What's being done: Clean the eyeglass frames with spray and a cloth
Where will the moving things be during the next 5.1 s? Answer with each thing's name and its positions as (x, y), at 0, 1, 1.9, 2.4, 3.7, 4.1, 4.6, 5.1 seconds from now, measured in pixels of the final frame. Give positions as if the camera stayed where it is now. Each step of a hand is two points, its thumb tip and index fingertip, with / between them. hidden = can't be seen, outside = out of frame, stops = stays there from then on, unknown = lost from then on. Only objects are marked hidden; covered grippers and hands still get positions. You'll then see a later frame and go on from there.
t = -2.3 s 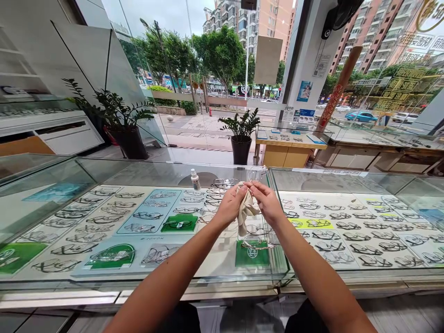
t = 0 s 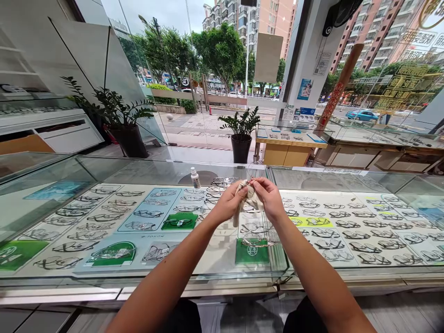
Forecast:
beige cleaning cloth: (243, 199) (200, 180) (156, 210) (165, 205) stops
thin light metal eyeglasses: (250, 183) (263, 178) (267, 173) (255, 184) (242, 177) stops
left hand: (250, 188)/(251, 191) (182, 164)/(197, 164) (184, 182)/(174, 177) (245, 191)/(234, 164) (235, 179)/(222, 167) (236, 179)/(223, 168) stops
right hand: (254, 183)/(252, 183) (263, 177)/(260, 179) (270, 175)/(268, 178) (258, 183)/(257, 189) (251, 187)/(261, 171) (253, 185)/(260, 171) (252, 185)/(259, 172) (254, 184)/(263, 172)

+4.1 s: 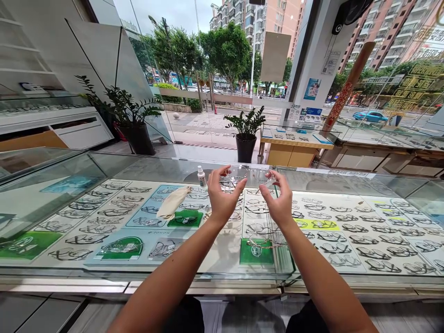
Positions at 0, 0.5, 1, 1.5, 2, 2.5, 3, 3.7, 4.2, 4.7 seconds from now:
right hand: (261, 185)/(268, 172) (260, 185)/(267, 172) (261, 185)/(271, 173) (264, 183)/(274, 172) (264, 183)/(272, 172) (264, 183)/(271, 172) (264, 182)/(271, 167) (268, 183)/(274, 167) (276, 175)/(270, 167) (276, 176)/(264, 173)

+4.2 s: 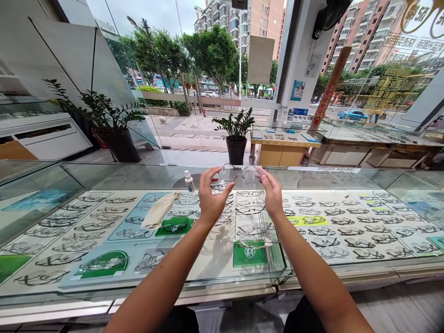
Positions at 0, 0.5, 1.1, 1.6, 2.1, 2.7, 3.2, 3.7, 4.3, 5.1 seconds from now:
thin light metal eyeglasses: (239, 175) (237, 178) (242, 183) (239, 184) (241, 181) (253, 223) (254, 227) (251, 230) stops
dark-rimmed eyeglasses: hidden hidden hidden hidden hidden hidden hidden hidden (249, 182) (241, 178)
left hand: (233, 182)/(222, 169) (234, 183)/(224, 169) (239, 191)/(240, 175) (239, 191)/(235, 171) (241, 187)/(242, 187) (258, 216)/(255, 219) (258, 216)/(256, 218) (254, 208)/(253, 211) (246, 188)/(245, 189) (239, 183)/(238, 183)
right hand: (263, 176)/(257, 169) (263, 177)/(251, 175) (249, 186)/(247, 187) (248, 187)/(246, 187) (244, 192)/(241, 193) (274, 174)/(281, 191) (271, 174)/(278, 191) (269, 175)/(277, 191) (264, 177)/(268, 191) (251, 184)/(250, 187)

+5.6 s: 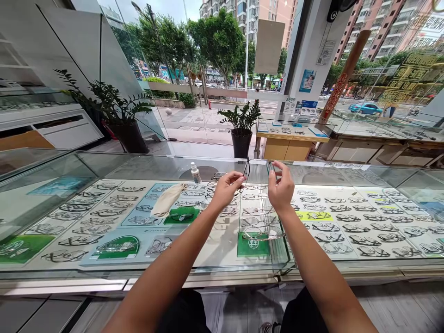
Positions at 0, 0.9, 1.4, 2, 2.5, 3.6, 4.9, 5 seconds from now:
dark-rimmed eyeglasses: (247, 172) (249, 173) (230, 167) (249, 174) (253, 174) (260, 174) (254, 176) (254, 175)
small white spray bottle: (196, 173) (196, 173) (196, 173) (196, 173) (196, 173) hidden (225, 181) (227, 182)
left hand: (245, 177)/(244, 179) (247, 178)/(245, 179) (233, 168)/(231, 170) (249, 180)/(246, 182) (247, 179)/(249, 180) unknown
right hand: (273, 172)/(273, 163) (255, 181)/(250, 173) (259, 178)/(258, 185) (247, 186)/(244, 181) (251, 181)/(248, 181) (256, 178)/(251, 180) (251, 182)/(249, 188) (251, 182)/(250, 189)

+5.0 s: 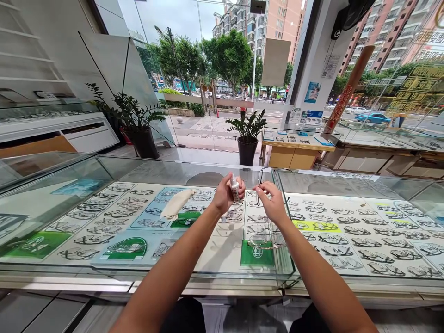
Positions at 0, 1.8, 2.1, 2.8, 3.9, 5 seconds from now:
beige cleaning cloth: (176, 203) (176, 203) (176, 203) (176, 203) (171, 208) (240, 185)
small white spray bottle: (234, 188) (245, 198) (245, 198) (203, 176) (207, 180) (207, 180)
left hand: (233, 172)/(238, 189) (258, 198)/(251, 200) (258, 198)/(249, 200) (210, 178)/(207, 173) (199, 179)/(193, 181) (244, 179)/(240, 178)

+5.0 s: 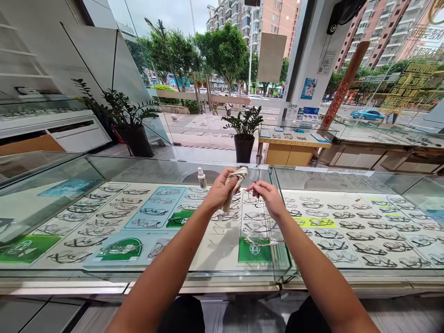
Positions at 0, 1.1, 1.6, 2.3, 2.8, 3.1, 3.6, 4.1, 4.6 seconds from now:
beige cleaning cloth: (234, 183) (240, 192) (247, 179) (257, 182) (254, 181) (253, 181) (252, 181) (249, 181) (249, 185)
dark-rimmed eyeglasses: (254, 181) (248, 184) (248, 184) (245, 185) (243, 185) (244, 184) (243, 184) (242, 182) (243, 186)
left hand: (240, 177)/(236, 176) (244, 179)/(233, 192) (247, 179)/(245, 185) (246, 180)/(246, 182) (242, 176)/(239, 182) (245, 177)/(246, 180) (249, 182)/(248, 180) (246, 185)/(247, 178) (243, 177)/(245, 188)
right hand: (254, 185)/(251, 192) (248, 192)/(244, 199) (248, 190)/(246, 197) (245, 194)/(241, 200) (246, 192)/(242, 199) (247, 191)/(243, 197) (246, 192)/(243, 198) (247, 193)/(244, 199) (245, 194)/(241, 202)

